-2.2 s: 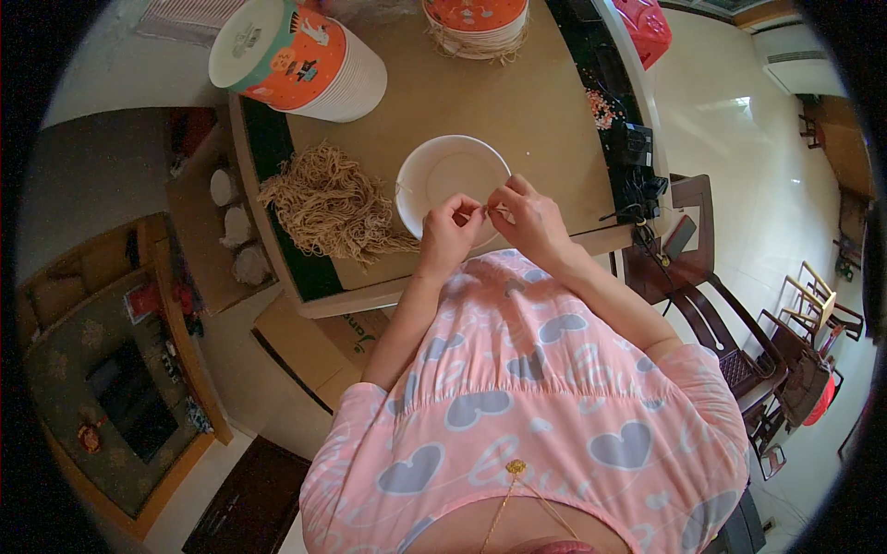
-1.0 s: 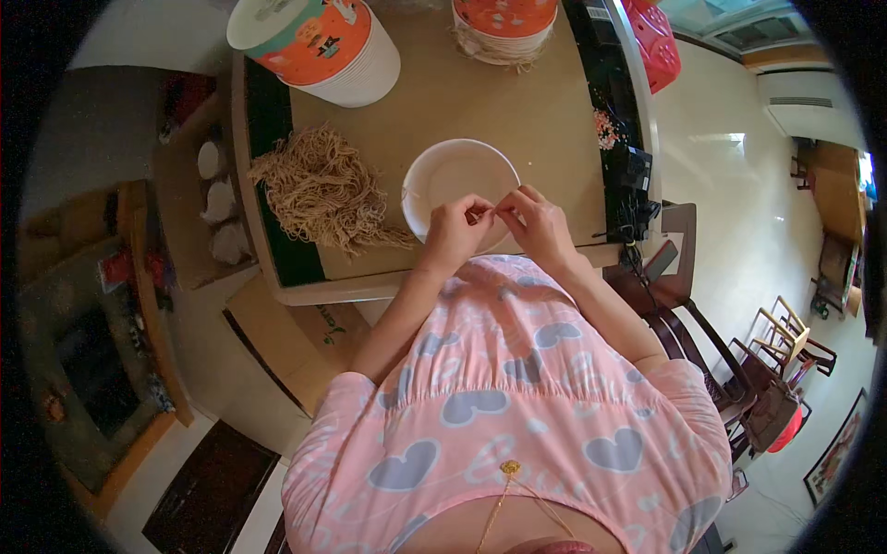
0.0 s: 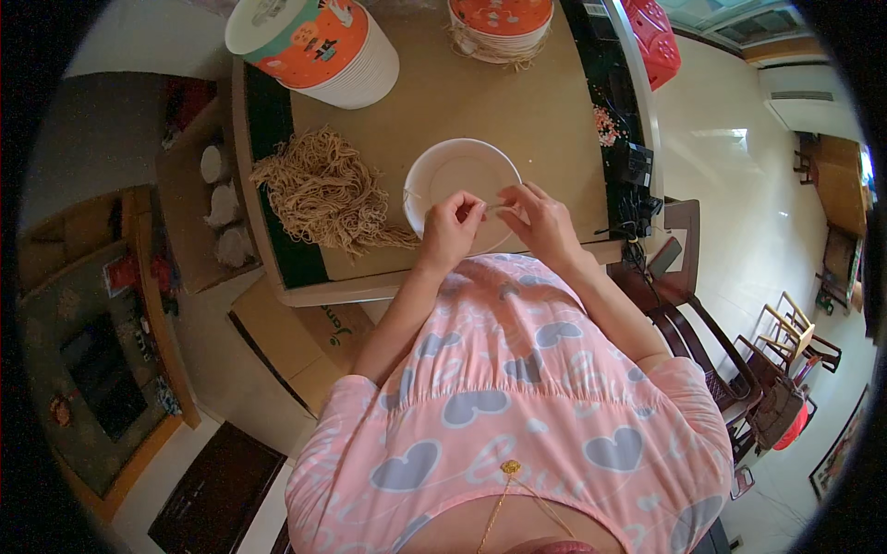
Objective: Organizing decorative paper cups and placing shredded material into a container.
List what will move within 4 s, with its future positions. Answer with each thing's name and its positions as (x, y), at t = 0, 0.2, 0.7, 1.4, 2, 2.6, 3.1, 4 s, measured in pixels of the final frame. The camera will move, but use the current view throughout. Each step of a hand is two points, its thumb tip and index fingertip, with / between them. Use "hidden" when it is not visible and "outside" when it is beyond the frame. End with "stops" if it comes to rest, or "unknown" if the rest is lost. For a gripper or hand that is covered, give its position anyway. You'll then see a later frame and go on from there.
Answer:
orange and green paper cup: (463, 188) (462, 188) (463, 207) (486, 213) (483, 4) outside outside outside
tan twine string: (492, 209) (498, 205) (515, 207) hidden hidden hidden hidden hidden
left hand: (482, 205)/(481, 210) (488, 210)/(486, 211) (510, 222)/(510, 222) (435, 175)/(439, 180) (394, 28)/outside outside outside (386, 14)/(380, 12)
right hand: (505, 210)/(508, 208) (507, 209)/(508, 203) (522, 205)/(518, 197) (521, 157)/(522, 173) outside (539, 22)/outside outside outside

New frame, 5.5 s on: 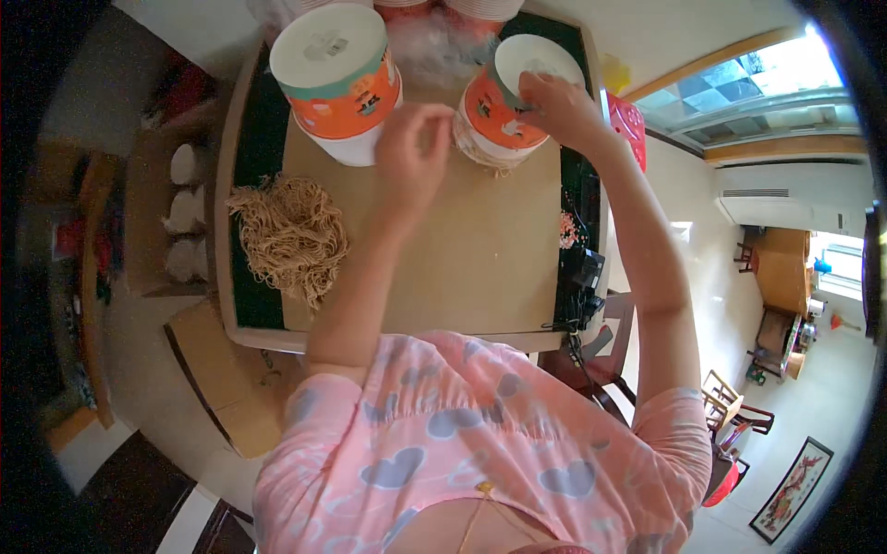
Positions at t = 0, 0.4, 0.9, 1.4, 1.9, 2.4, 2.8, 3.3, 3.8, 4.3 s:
orange and green paper cup: (337, 71) (334, 72) (336, 73) (426, 248) (428, 264) (449, 265) stops
tan twine string: hidden hidden hidden hidden hidden hidden hidden hidden (343, 240) (165, 294)
left hand: (443, 124)/(435, 117) (375, 136)/(308, 113) (381, 123)/(316, 105) (332, 232)/(357, 210) (382, 270)/(380, 259) (392, 248)/(391, 237) (355, 272)/(355, 268) (348, 253)/(341, 252) (340, 245)/(338, 245) (76, 344)/(73, 338)
right hand: (522, 110)/(524, 90) (359, 82)/(352, 62) (357, 63)/(350, 55) (526, 217)/(520, 215) (494, 263)/(510, 240) (527, 245)/(551, 230) (502, 254)/(505, 235) (504, 256)/(510, 238) (525, 257)/(529, 238) (529, 259)/(531, 240)

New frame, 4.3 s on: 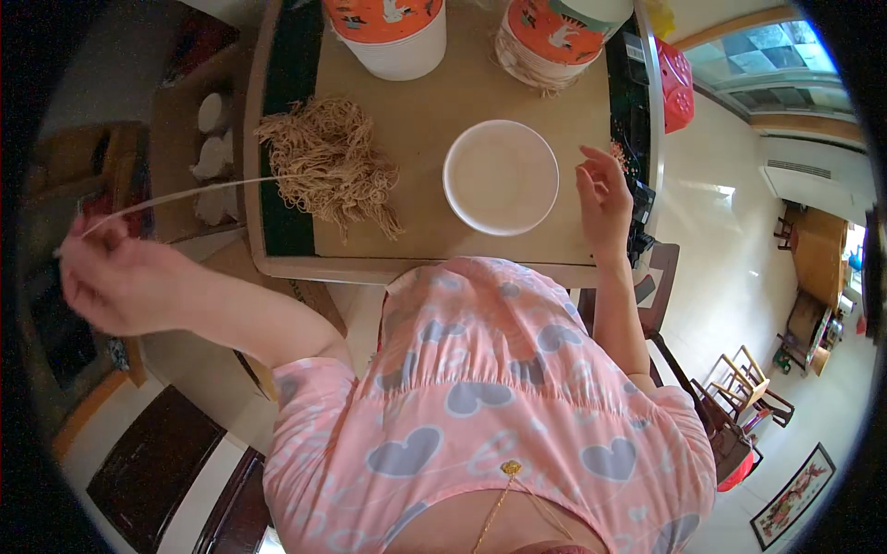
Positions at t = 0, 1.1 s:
tan twine string: (173, 195) (485, 216)
left hand: (72, 254)/(71, 251) (477, 215)/(477, 216)
right hand: (580, 172)/(582, 152) (495, 222)/(497, 218)

